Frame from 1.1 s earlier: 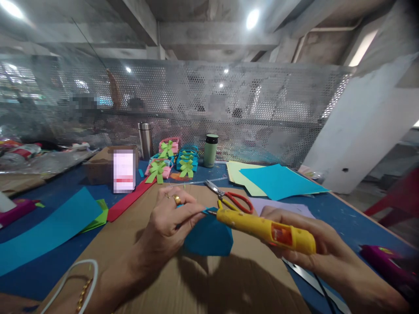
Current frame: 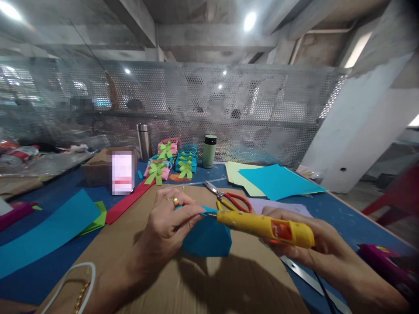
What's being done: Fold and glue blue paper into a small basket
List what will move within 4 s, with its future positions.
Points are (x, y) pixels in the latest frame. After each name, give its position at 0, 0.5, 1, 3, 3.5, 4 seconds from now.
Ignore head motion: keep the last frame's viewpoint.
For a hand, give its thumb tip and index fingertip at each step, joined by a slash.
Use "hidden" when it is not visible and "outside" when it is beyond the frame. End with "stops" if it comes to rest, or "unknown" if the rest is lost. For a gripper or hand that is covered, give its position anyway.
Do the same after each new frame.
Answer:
folded blue paper basket: (207, 235) (207, 236) (206, 235) (193, 232) (208, 241) hidden
yellow hot glue gun: (267, 229) (266, 229) (263, 227) (346, 219) (308, 230) (298, 232)
left hand: (198, 213)/(207, 212) (198, 213)/(207, 213) (198, 214)/(206, 212) (189, 205)/(184, 196) (206, 215)/(198, 208) unknown
right hand: (275, 249)/(263, 230) (274, 250)/(263, 235) (276, 249)/(260, 227) (359, 234)/(341, 224) (321, 245)/(311, 233) (313, 249)/(304, 226)

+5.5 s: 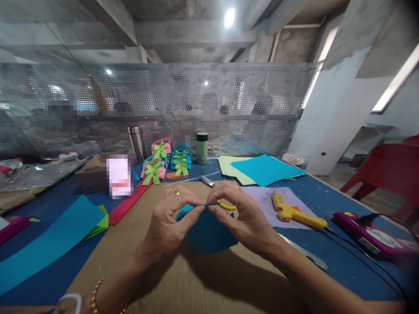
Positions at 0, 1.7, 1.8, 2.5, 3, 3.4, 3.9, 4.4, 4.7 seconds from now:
folded blue paper basket: (208, 229) hidden hidden (205, 237) stops
right hand: (213, 205)/(212, 203) (217, 196)/(209, 181) (223, 192)/(215, 183) (210, 219)/(206, 225) (208, 234)/(204, 231) (206, 235)/(203, 231) (209, 234)/(197, 228) stops

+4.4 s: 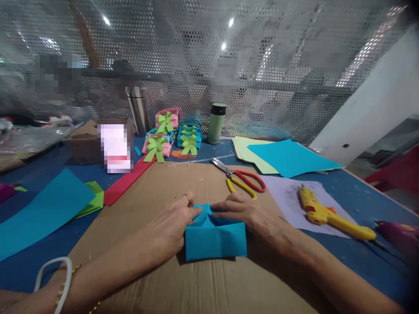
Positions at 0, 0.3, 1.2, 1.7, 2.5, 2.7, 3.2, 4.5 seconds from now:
folded blue paper basket: (215, 234) (215, 234) (214, 235) (214, 234) (214, 235) (215, 235) (213, 235) (219, 226)
left hand: (202, 226)/(199, 230) (203, 218)/(202, 221) (207, 217)/(205, 222) (210, 218)/(204, 225) (207, 218)/(207, 217) (210, 221)/(209, 220) (206, 221)/(208, 216) (206, 221)/(211, 214)
right hand: (220, 233)/(210, 225) (222, 232)/(209, 222) (226, 232)/(210, 226) (228, 234)/(206, 222) (225, 238)/(207, 227) (230, 225)/(216, 218) (229, 223)/(230, 224) unknown

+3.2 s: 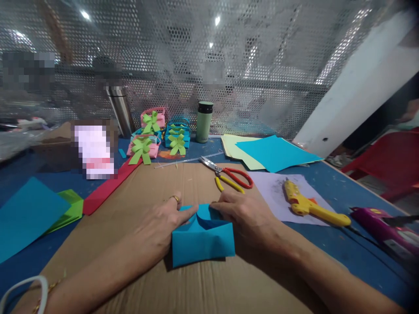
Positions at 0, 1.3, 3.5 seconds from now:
folded blue paper basket: (202, 235) (207, 226) (204, 241)
left hand: (194, 222)/(198, 216) (194, 222)/(200, 214) (184, 221)/(182, 222)

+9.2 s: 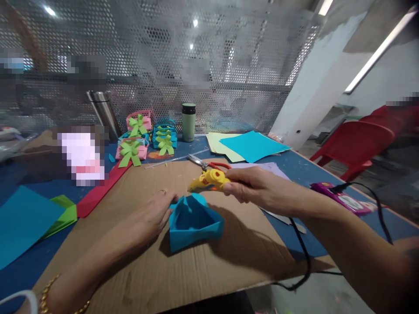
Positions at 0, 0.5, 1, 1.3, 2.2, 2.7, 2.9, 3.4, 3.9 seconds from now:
folded blue paper basket: (194, 224) (193, 219) (197, 212) (197, 221) stops
yellow hot glue gun: (209, 181) (223, 157) (230, 166) (220, 170) (212, 180) (217, 176) (209, 163) (176, 175) (199, 187)
left hand: (178, 210)/(178, 211) (178, 210)/(189, 201) (181, 209)/(189, 207) (183, 209)/(188, 209) (186, 211)/(185, 218) (186, 209)/(185, 217) (183, 210)/(183, 220) (177, 214)/(185, 212) (178, 219)/(180, 221)
right hand: (218, 186)/(223, 197) (242, 169)/(242, 186) (243, 164)/(230, 179) (231, 175)/(229, 189) (222, 190)/(221, 198) (225, 180)/(224, 194) (219, 170)/(220, 196) (184, 180)/(181, 190) (206, 192)/(218, 206)

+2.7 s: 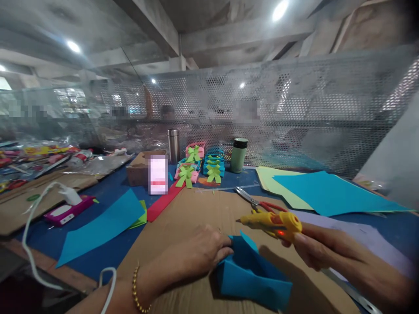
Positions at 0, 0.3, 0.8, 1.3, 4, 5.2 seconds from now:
yellow hot glue gun: (275, 224) (268, 208) (230, 210) (254, 231) stops
left hand: (233, 251)/(230, 260) (230, 251)/(227, 263) (222, 252)/(229, 253) (222, 258)/(223, 262) (219, 263)/(228, 259) unknown
right hand: (288, 234)/(284, 250) (282, 221)/(280, 251) (240, 219)/(232, 227) (264, 240)/(277, 264) (256, 234)/(267, 252) (258, 236)/(269, 254)

